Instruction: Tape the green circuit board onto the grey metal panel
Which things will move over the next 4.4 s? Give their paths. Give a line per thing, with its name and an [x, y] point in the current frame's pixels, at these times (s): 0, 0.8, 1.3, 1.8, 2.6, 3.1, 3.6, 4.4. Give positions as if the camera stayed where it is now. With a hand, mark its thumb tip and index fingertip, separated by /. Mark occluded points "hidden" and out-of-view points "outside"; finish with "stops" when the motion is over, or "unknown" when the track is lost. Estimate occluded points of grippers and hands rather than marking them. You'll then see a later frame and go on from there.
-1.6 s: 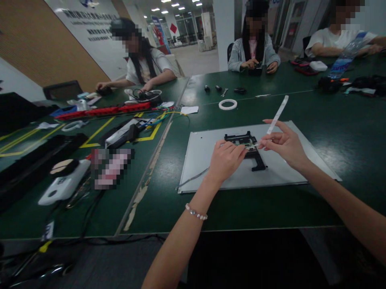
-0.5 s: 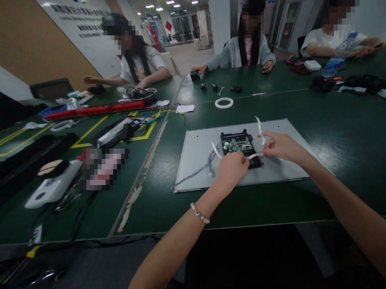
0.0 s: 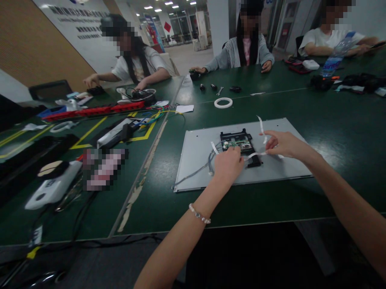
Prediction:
white tape strip: [262, 129] [267, 125] [261, 123] [249, 132] stops
left hand: [241, 157]/[238, 154] [241, 160]/[245, 162] [234, 148]/[237, 151] [238, 131]/[243, 127] [243, 135]/[243, 136] stops
right hand: [268, 152]/[260, 137] [265, 143]/[261, 134] [265, 126]/[257, 133] [248, 132]/[253, 136] [247, 133]/[250, 137] [249, 134]/[250, 138] [249, 131]/[250, 137] [253, 134]/[256, 137]

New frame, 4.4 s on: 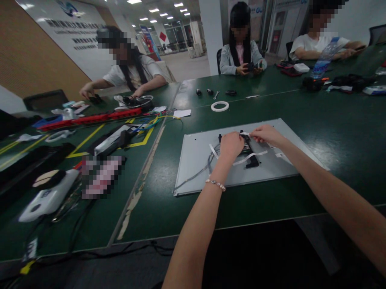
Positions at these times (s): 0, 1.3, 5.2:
grey metal panel: [242, 155] [242, 155] [321, 121]
white tape strip: [246, 134] [246, 134] [324, 112]
left hand: [240, 137]/[239, 139] [238, 136]/[237, 138] [224, 143]/[220, 136]
right hand: [250, 135]/[253, 138] [254, 135]/[255, 132] [306, 130]/[315, 122]

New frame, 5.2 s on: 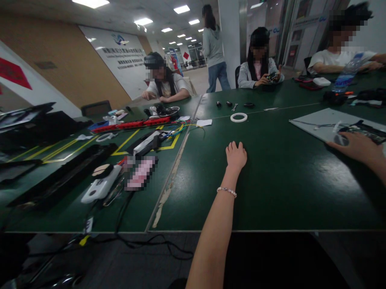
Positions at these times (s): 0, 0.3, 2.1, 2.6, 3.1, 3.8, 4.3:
grey metal panel: [347, 132] [353, 131] [362, 133] stops
green circuit board in black frame: [365, 132] [365, 132] hidden hidden [361, 90] [261, 152] [262, 153]
left hand: [245, 149]/[241, 142] [245, 149]/[242, 142] [245, 149]/[242, 142] [245, 149]/[242, 142] [245, 149]/[242, 142] [240, 140]/[236, 133] [258, 144]/[245, 133]

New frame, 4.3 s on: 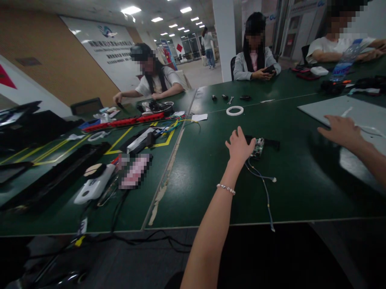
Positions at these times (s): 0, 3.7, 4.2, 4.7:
long white tape strip: [368, 129] [252, 140] stops
left hand: [254, 138]/[240, 127] [253, 136]/[255, 137] stops
right hand: [314, 129]/[321, 118] [354, 106]/[347, 102] [342, 108]/[335, 109] [343, 112]/[345, 110]

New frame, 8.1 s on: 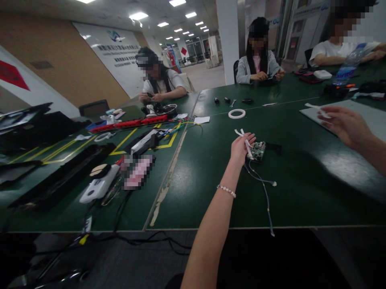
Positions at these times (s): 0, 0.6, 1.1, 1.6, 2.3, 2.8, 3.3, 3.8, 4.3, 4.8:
grey metal panel: [357, 125] [357, 125] [357, 125] [357, 125] [368, 132] [369, 134] [363, 141] [338, 146] [320, 146] [313, 150]
white tape strip: [240, 135] [242, 134] [242, 134] [238, 135] [239, 134] [235, 132] [233, 131] [229, 130] [226, 129] [226, 130]
long white tape strip: [247, 144] [249, 146] [248, 144] [242, 143] [243, 141] [240, 140] [238, 138] [235, 137] [232, 136] [231, 137]
white tape strip: [317, 110] [249, 131] [248, 136] [242, 135] [242, 134] [239, 133] [237, 131] [233, 130] [231, 129] [230, 130]
left hand: [248, 135]/[251, 133] [247, 130]/[253, 133] [253, 134]/[254, 136] [244, 133]/[246, 133] [244, 133]/[245, 133] [242, 131]/[243, 131] [239, 130]/[240, 129] [236, 128]/[237, 128] [233, 128]/[235, 128] [232, 129]/[234, 129]
right hand: [326, 117]/[321, 111] [259, 143]/[252, 136] [262, 148]/[254, 136] [315, 126]/[329, 118] [330, 131]/[339, 131] [329, 135]/[333, 131] [323, 145]/[317, 138] [307, 156]/[296, 145] [295, 158]/[284, 146] [282, 164]/[273, 151]

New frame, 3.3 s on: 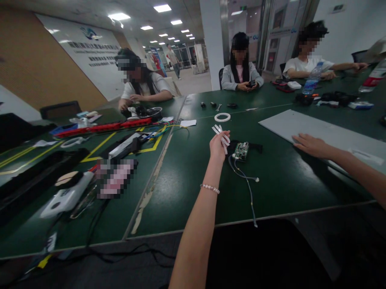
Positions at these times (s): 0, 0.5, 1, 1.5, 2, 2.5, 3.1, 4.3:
grey metal panel: [323, 139] [305, 144] [292, 144] [287, 149] [287, 149] [287, 149] [287, 149] hidden
green circuit board in black frame: [241, 150] [241, 150] [241, 150] [241, 150] [239, 162] [247, 164] [274, 135] [281, 136]
white tape strip: [219, 134] [215, 133] [212, 132] [212, 133] [208, 134] [207, 137] stops
long white tape strip: [224, 140] [221, 139] [218, 138] [217, 139] [214, 141] stops
white tape strip: [222, 134] [219, 133] [216, 132] [215, 133] [212, 135] [211, 139] [211, 140] [211, 137]
left hand: [224, 132]/[225, 131] [221, 131]/[222, 131] [218, 131]/[220, 130] [218, 132]/[219, 131] [214, 133]/[215, 132] [214, 135]/[214, 135] [214, 138]/[214, 138] [213, 136]/[213, 133]
right hand: [297, 145]/[292, 139] [284, 155]/[275, 146] [274, 157]/[265, 147] [263, 163]/[256, 152] [258, 160]/[253, 156] [268, 160]/[266, 157] [290, 137]/[296, 142] unknown

